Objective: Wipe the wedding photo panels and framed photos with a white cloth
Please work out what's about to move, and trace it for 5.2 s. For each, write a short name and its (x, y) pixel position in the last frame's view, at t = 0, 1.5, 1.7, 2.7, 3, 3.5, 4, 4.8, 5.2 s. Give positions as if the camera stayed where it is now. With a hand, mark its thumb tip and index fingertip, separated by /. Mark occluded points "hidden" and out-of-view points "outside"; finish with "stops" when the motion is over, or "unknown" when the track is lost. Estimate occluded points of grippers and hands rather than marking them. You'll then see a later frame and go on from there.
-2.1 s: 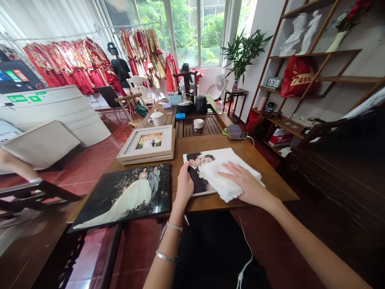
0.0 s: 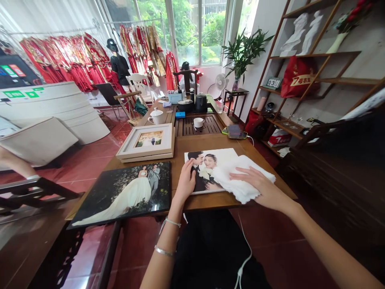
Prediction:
white cloth: (244, 177) (222, 152) (226, 175) (219, 163) (232, 179) (228, 149) (224, 179) (207, 154) (212, 174)
left hand: (194, 171)/(196, 161) (193, 171)/(196, 161) (194, 171)/(196, 161) (194, 171)/(197, 161) (195, 171)/(197, 161) (195, 171)/(197, 161) (194, 172)/(197, 161) (191, 168)/(193, 157) (187, 162)/(188, 156)
right hand: (252, 193)/(230, 181) (221, 163)/(210, 152) (228, 190)/(211, 177) (223, 179)/(206, 164) (245, 199)/(219, 183) (224, 160)/(217, 148) (232, 198)/(209, 184) (209, 167)/(196, 154) (217, 191)/(196, 178)

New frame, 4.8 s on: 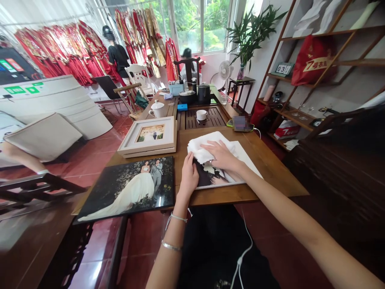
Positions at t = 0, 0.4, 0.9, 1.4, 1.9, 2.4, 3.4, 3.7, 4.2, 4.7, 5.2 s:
white cloth: (211, 148) (216, 168) (251, 158) (232, 143) (237, 151) (247, 158) (247, 168) (233, 146) (237, 174) (232, 149) (228, 160)
left hand: (194, 163)/(196, 151) (190, 157)/(190, 150) (203, 166)/(199, 153) (202, 165)/(199, 155) (204, 168)/(199, 155) stops
right hand: (213, 161)/(200, 148) (222, 186)/(200, 173) (247, 173)/(232, 159) (228, 152)/(221, 141) (237, 165)/(224, 151) (249, 173)/(233, 158) (257, 189)/(233, 170) (234, 160)/(222, 146) (248, 194)/(223, 176) (232, 162)/(221, 148) (234, 175)/(214, 161)

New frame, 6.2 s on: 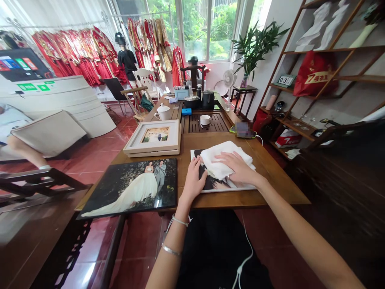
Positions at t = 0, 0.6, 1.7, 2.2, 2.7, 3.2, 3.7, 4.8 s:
white cloth: (226, 161) (241, 159) (237, 156) (222, 169) (237, 167) (215, 164) (255, 169) (249, 172)
left hand: (205, 171)/(204, 158) (201, 170)/(203, 159) (200, 171)/(203, 158) (197, 167)/(200, 159) (199, 169)/(204, 163) (197, 165)/(194, 153) (203, 170)/(202, 160) (201, 170)/(203, 160)
right hand: (231, 175)/(213, 164) (242, 174)/(226, 161) (236, 169)/(222, 155) (232, 193)/(206, 176) (242, 184)/(222, 165) (219, 183)/(199, 169) (256, 196)/(232, 176) (256, 191)/(234, 178)

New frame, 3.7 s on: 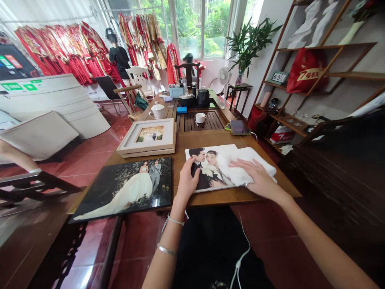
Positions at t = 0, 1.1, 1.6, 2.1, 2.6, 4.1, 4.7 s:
white cloth: (250, 165) (243, 169) (233, 158) (243, 169) (231, 152) (238, 178) (220, 161)
right hand: (251, 192)/(227, 173) (251, 187)/(229, 175) (230, 174)/(218, 160) (255, 188)/(230, 173) (232, 167)/(218, 154) (247, 192)/(229, 183) (226, 175)/(209, 167)

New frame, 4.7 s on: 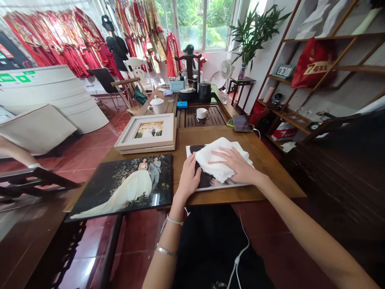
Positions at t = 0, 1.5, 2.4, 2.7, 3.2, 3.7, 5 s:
white cloth: (221, 159) (222, 172) (229, 165) (245, 176) (232, 145) (239, 181) (243, 178)
right hand: (227, 173)/(209, 165) (236, 188)/(209, 181) (232, 182)/(216, 171) (248, 193)/(233, 182) (229, 157)/(219, 142) (249, 200)/(223, 189) (247, 195)/(230, 185)

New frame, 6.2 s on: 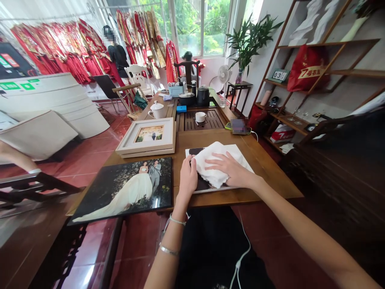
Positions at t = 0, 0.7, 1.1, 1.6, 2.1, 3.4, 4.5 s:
white cloth: (217, 164) (249, 160) (229, 151) (242, 168) (229, 152) (229, 175) (215, 169)
left hand: (193, 160)/(195, 156) (200, 169)/(198, 158) (200, 169)/(198, 158) (200, 169)/(198, 158) (200, 169)/(198, 158) (199, 169)/(199, 157) (195, 164)/(196, 156)
right hand: (227, 178)/(204, 170) (254, 177)/(232, 164) (228, 166)/(215, 156) (244, 186)/(227, 175) (224, 167)/(216, 155) (234, 192)/(215, 180) (223, 187)/(202, 178)

